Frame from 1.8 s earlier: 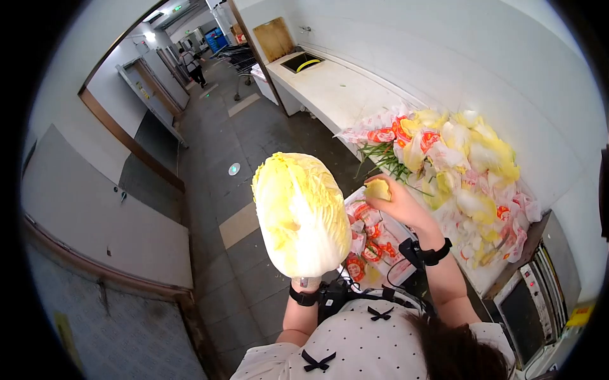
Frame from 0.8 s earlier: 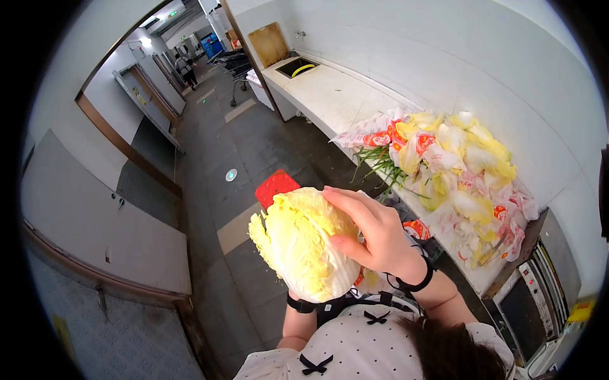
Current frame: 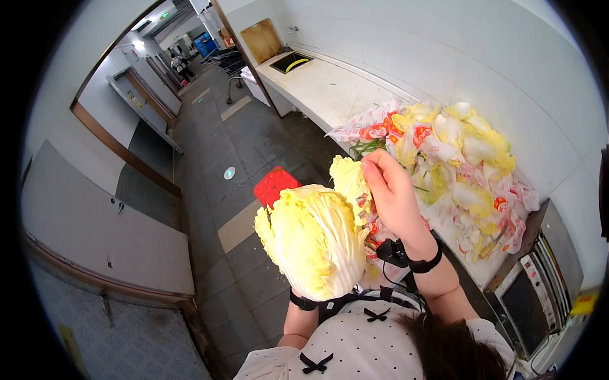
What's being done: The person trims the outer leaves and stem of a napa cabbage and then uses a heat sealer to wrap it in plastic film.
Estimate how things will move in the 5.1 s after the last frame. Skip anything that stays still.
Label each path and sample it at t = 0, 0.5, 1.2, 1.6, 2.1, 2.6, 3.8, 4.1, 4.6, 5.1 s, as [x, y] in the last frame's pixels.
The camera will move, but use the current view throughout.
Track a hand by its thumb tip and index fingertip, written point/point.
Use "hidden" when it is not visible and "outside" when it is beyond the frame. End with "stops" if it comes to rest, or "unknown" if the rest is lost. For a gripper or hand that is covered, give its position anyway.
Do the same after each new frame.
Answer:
napa cabbage head: [312, 241] [299, 242] [311, 233] [312, 236] [309, 233] [285, 200] [384, 210] [372, 207] [365, 204] [350, 218]
torn yellow cabbage leaf piece: [350, 185] [357, 206] hidden hidden hidden hidden hidden hidden hidden hidden
torn yellow cabbage leaf piece: hidden hidden [354, 206] [363, 212] [365, 216] [346, 206] hidden hidden hidden hidden
left hand: [296, 232]/[324, 221] [295, 232]/[327, 227] [294, 229]/[320, 217] [293, 228]/[317, 214] [300, 231]/[318, 213] [270, 225]/[280, 198] [370, 159]/[372, 154] [357, 151]/[356, 150] [346, 157]/[343, 146] [338, 194]/[337, 179]
right hand: [364, 165]/[362, 172] [360, 181]/[362, 158] [358, 196]/[357, 189] [357, 208]/[352, 175] [366, 206]/[351, 196] [361, 200]/[374, 170] [392, 199]/[369, 182] [391, 209]/[361, 188] [386, 211]/[358, 192] [389, 221]/[355, 205]

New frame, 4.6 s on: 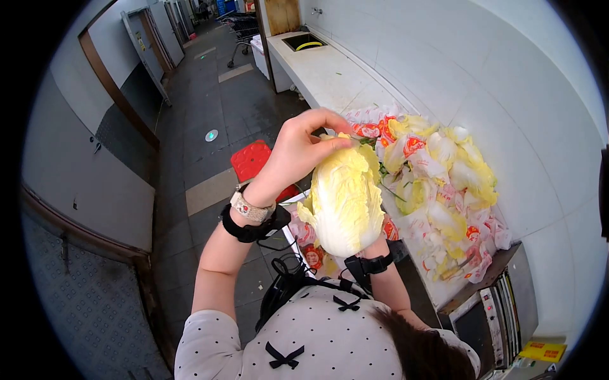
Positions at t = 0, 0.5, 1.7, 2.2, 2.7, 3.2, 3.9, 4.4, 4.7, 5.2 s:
napa cabbage head: [346, 198] [329, 208] [383, 166] [387, 174] [374, 185] [346, 202] [358, 182] [350, 190] [351, 191] [363, 200]
pale cabbage leaf: hidden [320, 170] [323, 248] hidden hidden hidden hidden hidden hidden hidden
left hand: [345, 144]/[344, 132] [327, 180]/[329, 164] [325, 277]/[325, 270] [332, 203]/[330, 200] [329, 164]/[331, 149] [357, 155]/[361, 147] [344, 212]/[351, 208] [340, 188]/[339, 143] [343, 187]/[343, 152] [358, 207]/[363, 189]
right hand: [367, 210]/[341, 184] [367, 220]/[335, 196] [409, 193]/[381, 163] [411, 200]/[386, 174] [403, 220]/[379, 185] unknown

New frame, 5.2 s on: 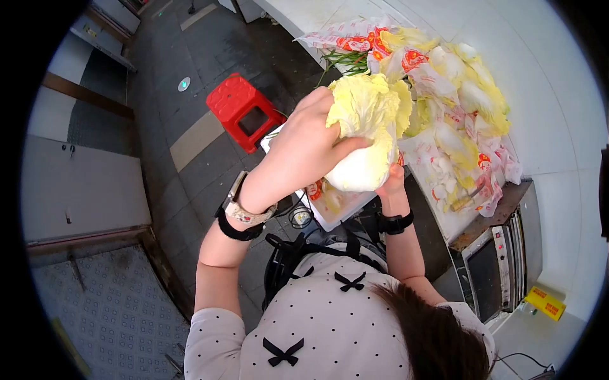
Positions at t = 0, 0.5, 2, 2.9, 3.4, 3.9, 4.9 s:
napa cabbage head: [366, 131] [371, 131] [361, 154] [374, 160] [367, 154] [363, 127] [411, 90]
torn yellow cabbage leaf piece: [347, 109] [336, 193] hidden hidden hidden hidden hidden
pale cabbage leaf: hidden hidden hidden hidden [350, 189] [334, 234] [358, 171]
left hand: [363, 146]/[368, 119] [365, 171]/[374, 159] [337, 174]/[356, 136] [313, 214]/[319, 179] [324, 160]/[323, 140] [344, 277]/[349, 181] [342, 199]/[347, 132]
right hand: [391, 165]/[364, 136] [401, 167]/[369, 133] [375, 150]/[346, 133] [374, 166]/[351, 132] [370, 156]/[348, 124] [403, 147]/[364, 121] [421, 136]/[427, 106]

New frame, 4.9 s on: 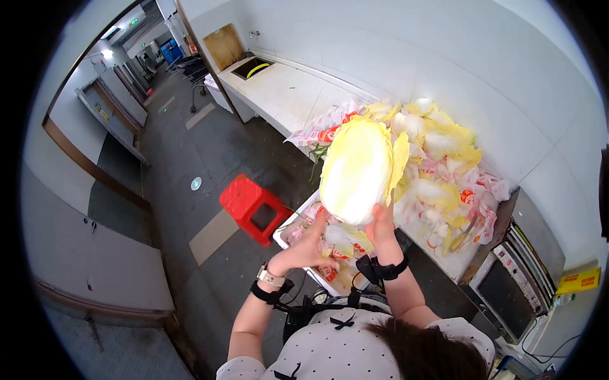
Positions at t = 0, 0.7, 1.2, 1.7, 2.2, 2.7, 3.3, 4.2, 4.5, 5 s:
napa cabbage head: [360, 169] [267, 194] [276, 246] [287, 251] [294, 236] [278, 221] [245, 200] [238, 227] [257, 238] [266, 248]
large white and yellow cabbage leaf: hidden hidden hidden hidden [293, 245] [297, 253] [307, 284] [315, 281] hidden hidden
left hand: [333, 262]/[326, 212] [244, 230]/[270, 193] [266, 236]/[280, 204] [278, 240]/[290, 216] [279, 242]/[285, 221] [263, 237]/[262, 213] [218, 219]/[238, 197] [212, 233]/[241, 204] [220, 237]/[243, 205] [233, 236]/[256, 207]
right hand: [371, 200]/[379, 175] [310, 257]/[329, 202] [272, 238]/[247, 217] [272, 233]/[273, 226] [280, 261]/[269, 244] [306, 301]/[268, 258] [324, 311]/[315, 308] [342, 239]/[345, 221] [297, 275]/[276, 253] [286, 276]/[264, 257]

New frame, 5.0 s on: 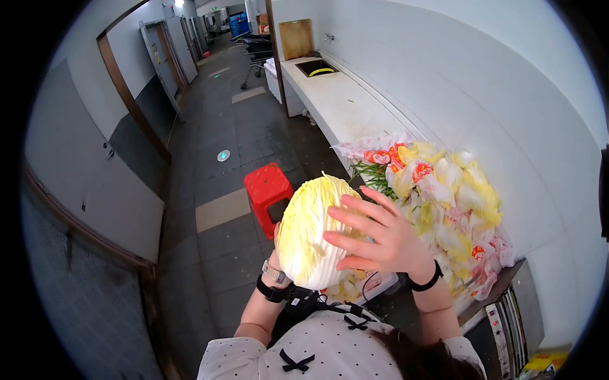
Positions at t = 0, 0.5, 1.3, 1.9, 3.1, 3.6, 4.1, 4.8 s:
napa cabbage head: [319, 233] [316, 246] [310, 249] [315, 237] [298, 199] [289, 201] [335, 212] [408, 256]
large white and yellow cabbage leaf: hidden hidden hidden [353, 224] [346, 292] [350, 284] hidden hidden
left hand: [292, 211]/[322, 192] [289, 222]/[318, 207] [286, 227]/[313, 210] [288, 221]/[312, 203] [271, 199]/[301, 189] [262, 202]/[290, 191] [307, 217]/[320, 204] [405, 269]/[367, 201]
right hand: [342, 260]/[333, 236] [356, 209]/[343, 183] [350, 216]/[349, 199] [367, 223]/[365, 208] [338, 295]/[331, 286] [355, 270]/[359, 256] [372, 258]/[381, 208] [444, 257]/[402, 251]

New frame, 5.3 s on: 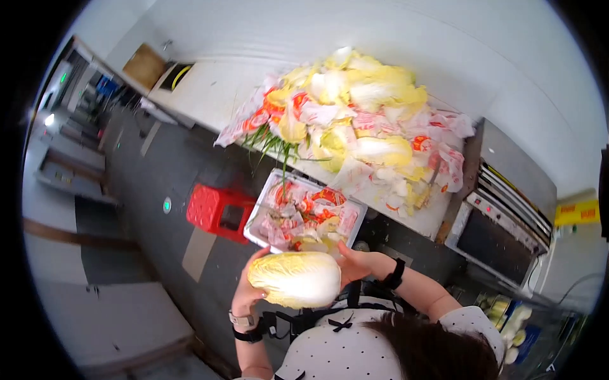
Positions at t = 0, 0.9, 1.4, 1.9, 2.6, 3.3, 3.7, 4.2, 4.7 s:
napa cabbage head: [295, 278] [333, 230] [371, 204] [378, 195] [383, 190] [390, 184] stops
knife with yellowish handle: [429, 185] [434, 184] [434, 199] [409, 199] [398, 194] [393, 201] [397, 194] [395, 187] [396, 186]
left hand: [269, 294]/[267, 248] [298, 227]/[317, 219] [346, 204]/[359, 201] [358, 189]/[361, 193] [377, 217]/[389, 186] [385, 200]/[388, 167] stops
right hand: [342, 240]/[305, 269] [419, 193]/[434, 190] [421, 207]/[423, 205] [406, 218]/[412, 212] [390, 209]/[399, 201] [397, 222]/[401, 221] [399, 214]/[406, 217] [397, 208]/[404, 212] [398, 205]/[404, 211]

